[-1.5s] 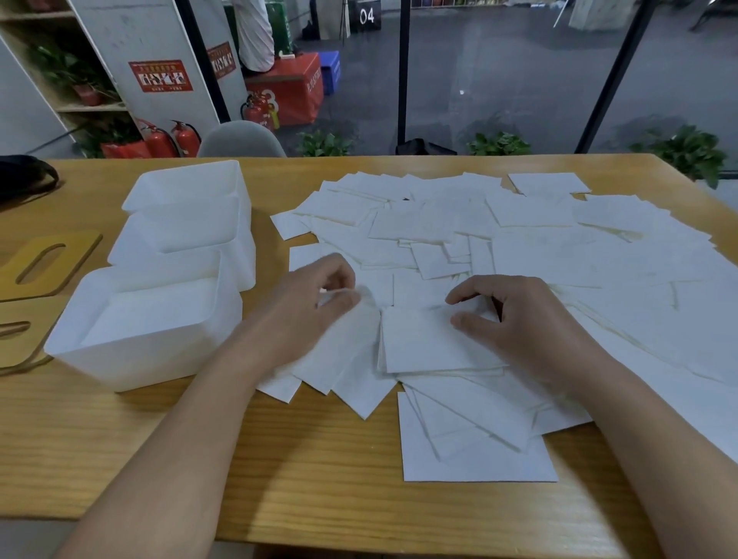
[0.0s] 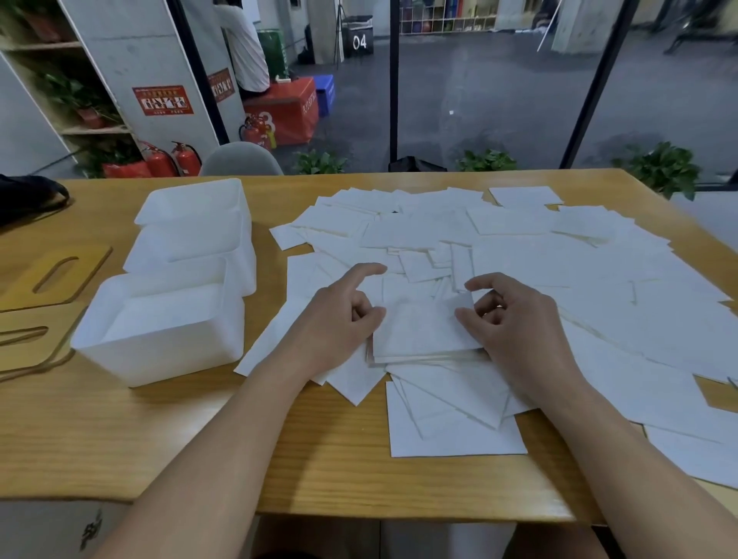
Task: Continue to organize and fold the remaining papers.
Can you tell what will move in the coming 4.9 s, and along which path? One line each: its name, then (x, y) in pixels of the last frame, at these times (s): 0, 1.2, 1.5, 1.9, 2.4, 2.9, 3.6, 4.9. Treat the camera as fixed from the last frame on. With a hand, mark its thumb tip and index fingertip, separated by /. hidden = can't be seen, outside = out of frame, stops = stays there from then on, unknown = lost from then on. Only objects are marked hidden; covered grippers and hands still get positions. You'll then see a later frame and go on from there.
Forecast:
white paper napkin: hidden (320, 350) (324, 347) (320, 342) (412, 356) (429, 329) (423, 329) hidden
white paper napkin: (356, 373) (356, 373) (356, 373) (356, 373) (356, 373) (356, 373) (348, 367) (394, 331)
left hand: (383, 308)/(386, 267) (341, 310)/(345, 318) (349, 314)/(322, 298) (326, 296)/(327, 301) (438, 318)/(436, 317) (401, 297)/(405, 297) (344, 335)/(361, 322) (388, 288)/(392, 252)
right hand: (463, 310)/(467, 290) (440, 328)/(440, 333) (441, 328)/(440, 333) (440, 328)/(440, 332) (459, 284)/(447, 284) (450, 302)/(461, 278) (461, 309)/(464, 292) (434, 314)/(434, 326)

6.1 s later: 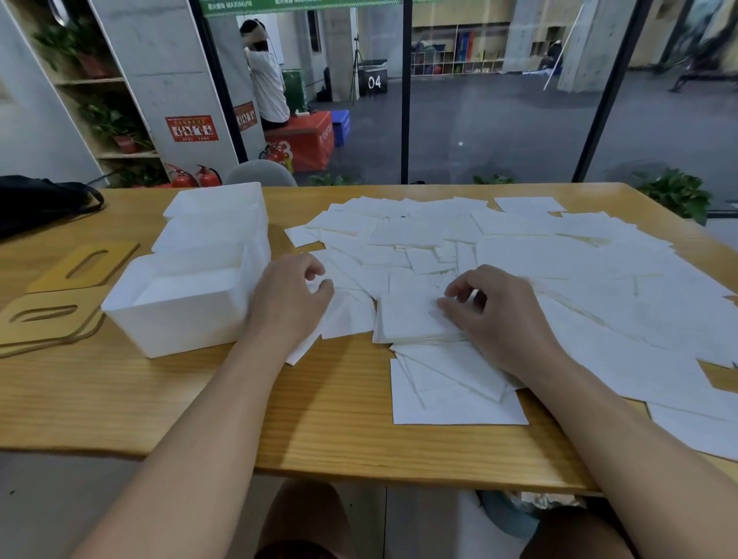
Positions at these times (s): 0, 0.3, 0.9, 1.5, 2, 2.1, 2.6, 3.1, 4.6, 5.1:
white paper napkin: (304, 341) (308, 324) (337, 285) (428, 296) (424, 309) (423, 311) (423, 311) (423, 311) hidden hidden
white paper napkin: hidden hidden hidden hidden hidden (370, 280) (370, 280) (369, 274) (406, 307) (425, 301)
left hand: (328, 278)/(324, 272) (326, 290)/(303, 274) (336, 244)/(335, 242) (394, 279)/(389, 259) (381, 278)/(376, 264) (346, 270)/(349, 264) (352, 263)/(333, 256) (352, 248)/(349, 253) (422, 271)/(416, 210) (399, 277)/(391, 232)
right hand: (442, 301)/(451, 300) (442, 307)/(446, 311) (437, 298)/(443, 302) (466, 270)/(472, 249) (465, 299)/(464, 283) (465, 298)/(463, 287) (458, 299)/(462, 275) (457, 299)/(459, 282) (468, 252)/(450, 242) (471, 287)/(465, 268)

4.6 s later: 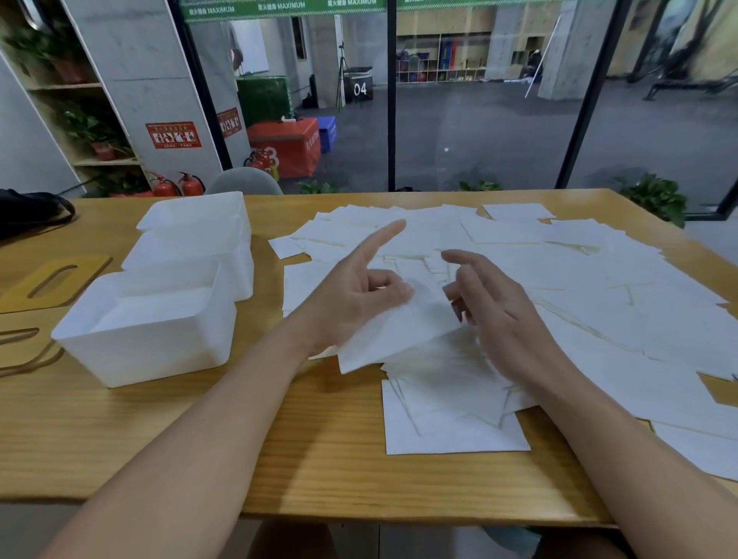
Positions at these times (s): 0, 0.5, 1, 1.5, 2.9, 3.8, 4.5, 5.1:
stack of folded white paper napkins: (432, 350) (432, 350) (432, 350) (432, 350) (432, 350) (420, 332) (426, 296) (428, 327)
white paper napkin: (398, 326) (418, 318) (415, 328) (415, 328) hidden hidden hidden hidden
white paper napkin: hidden hidden (359, 291) (357, 289) (415, 287) (419, 322) hidden hidden
left hand: (414, 287)/(406, 221) (389, 292)/(380, 244) (350, 298)/(349, 279) (349, 297)/(348, 300) (385, 277)/(390, 278) (418, 323)/(399, 306) (404, 287)/(392, 273) (409, 316)/(388, 262)
right hand: (462, 267)/(442, 255) (465, 301)/(458, 281) (457, 306)/(455, 296) (439, 322)/(437, 324) (457, 285)/(453, 283) (451, 307)/(459, 294) (450, 287)/(462, 255) (441, 308)/(453, 268)

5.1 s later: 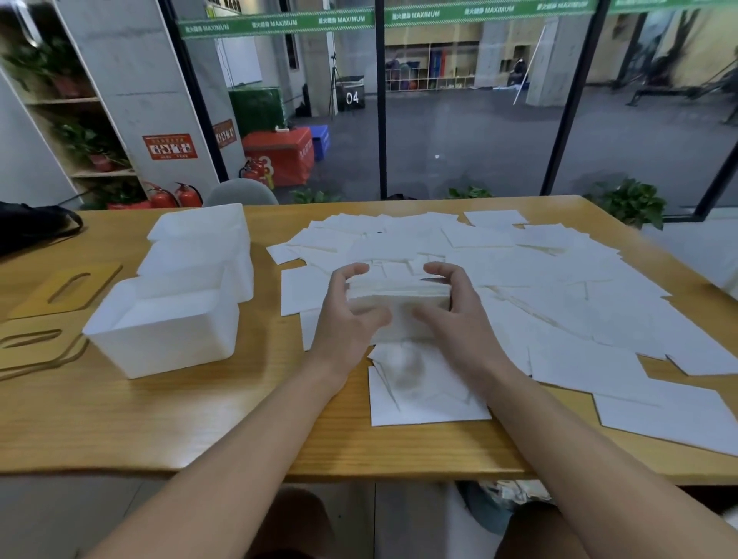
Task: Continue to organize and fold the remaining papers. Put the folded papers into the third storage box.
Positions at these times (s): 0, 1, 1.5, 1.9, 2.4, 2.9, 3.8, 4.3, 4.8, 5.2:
stack of folded white paper napkins: (399, 315) (347, 353) (339, 358) (334, 367) (326, 368) (333, 361) (217, 337) (144, 280) (158, 306) (165, 305)
left hand: (390, 310)/(371, 264) (340, 348)/(312, 296) (331, 354)/(308, 298) (318, 361)/(305, 328) (318, 361)/(303, 313) (311, 347)/(305, 331) (172, 330)/(184, 324) (89, 281)/(116, 274) (123, 287)/(138, 296) (188, 276)/(199, 275)
right hand: (416, 303)/(426, 269) (401, 303)/(395, 288) (376, 304)/(377, 294) (383, 308)/(370, 303) (354, 315)/(361, 301) (362, 357)/(366, 329) (279, 335)/(274, 309) (183, 273)/(191, 259) (183, 299)/(193, 289) (209, 287)/(218, 277)

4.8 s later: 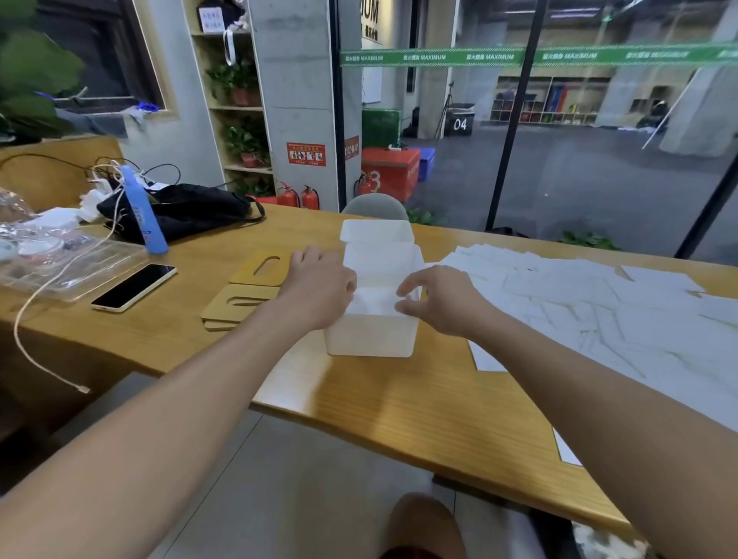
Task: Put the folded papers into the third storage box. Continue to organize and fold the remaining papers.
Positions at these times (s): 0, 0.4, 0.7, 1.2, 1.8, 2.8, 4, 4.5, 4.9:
white paper napkin: hidden hidden hidden (589, 402) (602, 389) (564, 365) (576, 370) hidden hidden
white paper napkin: hidden hidden hidden hidden hidden hidden (607, 319) (590, 347) (588, 354)
left hand: (346, 280)/(350, 289) (416, 285)/(419, 284) (509, 316)/(509, 317) (562, 373)/(563, 371) (601, 378)/(601, 369) (548, 318)/(551, 321) (571, 298)/(563, 291) (553, 339)/(545, 334) (532, 319)/(534, 318)
right hand: (396, 301)/(400, 293) (430, 297)/(431, 289) (509, 330)/(509, 319) (595, 418)/(599, 401) (620, 375)/(622, 381) (570, 323)/(578, 332) (605, 314)/(599, 310) (605, 346)/(607, 345) (606, 349)/(618, 356)

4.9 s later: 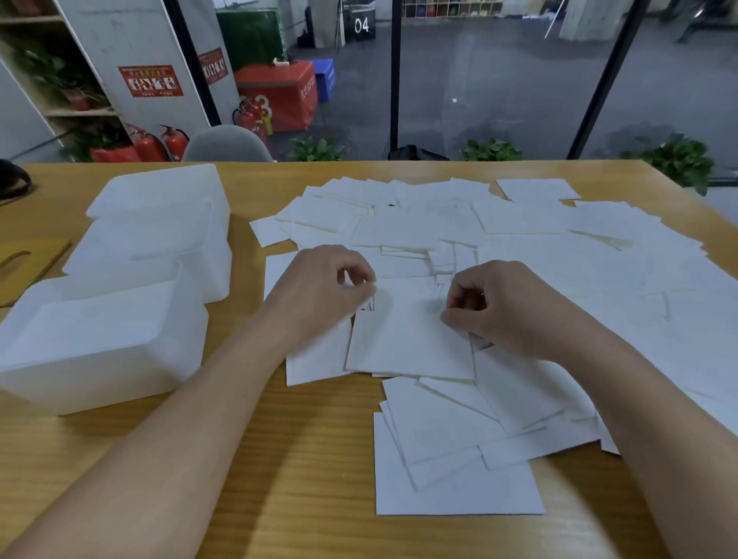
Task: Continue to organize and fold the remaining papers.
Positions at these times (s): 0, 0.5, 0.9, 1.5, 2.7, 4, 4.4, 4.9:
white paper napkin: (401, 267) (392, 265) (388, 265) (423, 296) (413, 345) (425, 367) stops
white paper napkin: hidden hidden hidden hidden hidden (397, 336) (418, 293) (411, 315)
left hand: (369, 285)/(370, 284) (350, 263)/(359, 276) (355, 241)/(360, 251) (395, 260)/(399, 235) (386, 304)/(381, 285) (417, 297)/(421, 303) (406, 268)/(397, 217) (380, 277)/(386, 276)
right hand: (454, 313)/(466, 322) (439, 310)/(453, 319) (436, 293)/(436, 262) (444, 255)/(448, 255) (440, 327)/(449, 309) (429, 261)/(418, 264) (438, 274)/(436, 265) (446, 290)/(446, 279)

